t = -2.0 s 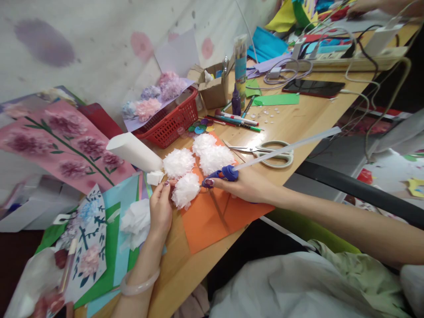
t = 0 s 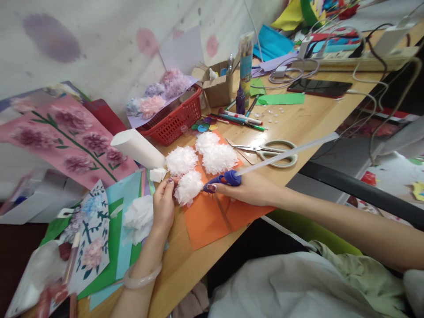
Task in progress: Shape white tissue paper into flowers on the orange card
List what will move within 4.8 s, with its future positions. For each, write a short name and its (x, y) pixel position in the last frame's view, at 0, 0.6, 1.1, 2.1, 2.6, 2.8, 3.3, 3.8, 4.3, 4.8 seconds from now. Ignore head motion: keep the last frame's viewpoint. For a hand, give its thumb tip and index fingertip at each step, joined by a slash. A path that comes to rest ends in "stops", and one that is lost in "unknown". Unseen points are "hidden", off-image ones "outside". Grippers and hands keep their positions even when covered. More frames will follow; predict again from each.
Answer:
blue hot glue gun: (229, 179) (219, 179) (221, 172) (220, 168) (220, 165) (218, 170) (221, 186) (214, 204) (215, 215) (214, 194)
right hand: (210, 186)/(215, 194) (204, 187)/(214, 192) (204, 181)/(216, 185) (202, 179)/(217, 181) (201, 174)/(215, 180) (199, 177)/(214, 184) (207, 198)/(214, 199) (207, 212)/(226, 200) (222, 205)/(229, 205) (213, 203)/(226, 201)

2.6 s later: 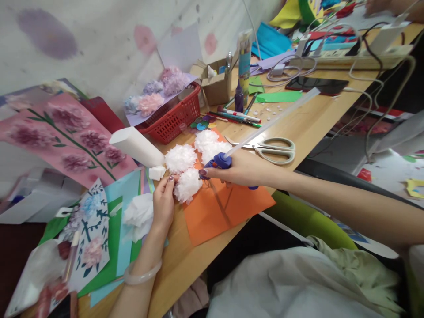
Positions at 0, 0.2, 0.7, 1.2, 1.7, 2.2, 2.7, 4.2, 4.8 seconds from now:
blue hot glue gun: (220, 162) (218, 166) (223, 181) (222, 196) (224, 207) (225, 185) (242, 183) (305, 98) (305, 98)
right hand: (201, 171)/(215, 177) (199, 174)/(214, 181) (206, 194)/(214, 195) (207, 208)/(225, 197) (221, 202)/(228, 202) (212, 199)/(225, 197) (224, 200)/(231, 200) (240, 142)/(237, 147) (214, 64)/(229, 75)

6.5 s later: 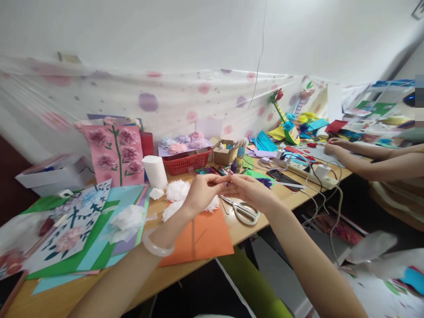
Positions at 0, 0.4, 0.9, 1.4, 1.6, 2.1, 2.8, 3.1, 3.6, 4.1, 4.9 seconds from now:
left hand: (229, 184)/(228, 182) (206, 173)/(205, 176) (230, 177)/(232, 186) (195, 176)/(197, 176) (217, 188)/(218, 177) (213, 178)/(214, 176) (223, 183)/(221, 180) (215, 180)/(207, 179) (233, 194)/(235, 195) (217, 171)/(214, 167) (248, 196)/(237, 193)
right hand: (230, 172)/(217, 180) (250, 166)/(245, 168) (221, 187)/(216, 186) (237, 175)/(232, 177) (232, 175)/(227, 177) (225, 180)/(224, 183) (220, 191)/(212, 181) (264, 175)/(239, 158) (267, 178)/(246, 163) (260, 175)/(237, 168) (237, 196)/(238, 173)

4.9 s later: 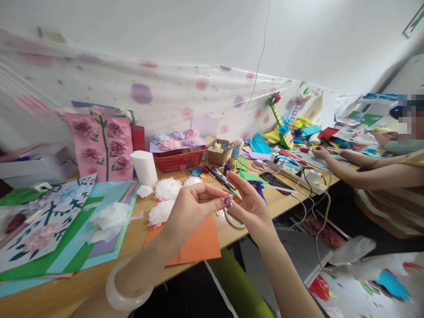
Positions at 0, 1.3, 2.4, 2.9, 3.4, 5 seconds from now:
left hand: (237, 200)/(227, 196) (199, 198)/(218, 197) (172, 206)/(178, 200) (189, 212)/(189, 208) (228, 215)/(236, 217) (277, 197)/(287, 218)
right hand: (226, 199)/(230, 175) (230, 196)/(225, 197) (281, 220)/(288, 218) (272, 212)/(264, 202) (253, 213)/(235, 205) unknown

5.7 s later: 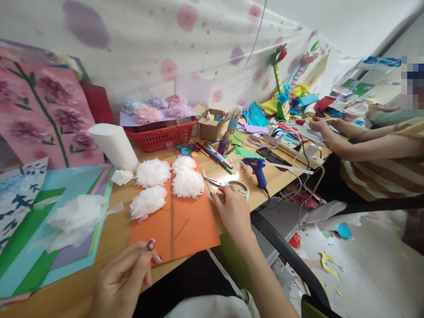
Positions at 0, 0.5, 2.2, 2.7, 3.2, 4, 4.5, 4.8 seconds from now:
thin wooden stick: (206, 181) (212, 174) (228, 183) (217, 190) (201, 200) (189, 203) stops
small white tissue piece: hidden hidden (77, 211) (77, 209) (140, 225) (160, 219) (162, 217) (158, 218)
left hand: (155, 247)/(142, 286) (162, 255)/(161, 281) (65, 212)/(70, 210) (68, 209)/(68, 209) (135, 210)/(131, 215) (157, 214)/(160, 205) (160, 218)/(156, 205) (158, 215)/(160, 206)
right hand: (216, 194)/(217, 194) (224, 182)/(225, 184) (227, 187)/(222, 183) unknown

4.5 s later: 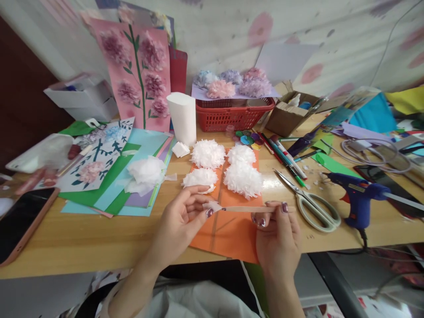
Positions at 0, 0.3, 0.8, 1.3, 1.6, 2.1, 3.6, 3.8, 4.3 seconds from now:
thin wooden stick: (253, 209) (251, 211) (255, 211) (254, 213) (257, 216) (256, 215) (253, 197) (255, 198) (245, 194)
small white tissue piece: (213, 208) (210, 206) (213, 211) (213, 213) (214, 215) (217, 215) (223, 183) (221, 184) (219, 181)
left hand: (212, 208)/(209, 192) (212, 205)/(213, 195) (214, 211)/(209, 198) (216, 212)/(214, 200) (222, 215)/(214, 200) (220, 215)/(214, 198) (212, 178)/(221, 161) (210, 176)/(219, 161) (212, 176)/(222, 165)
right hand: (283, 204)/(268, 206) (277, 205)/(262, 208) (287, 208)/(271, 208) (282, 209)/(265, 210) (285, 212)/(268, 212) (284, 210)/(268, 214) (259, 199)/(248, 196) (266, 200)/(255, 198) (250, 198)/(241, 197)

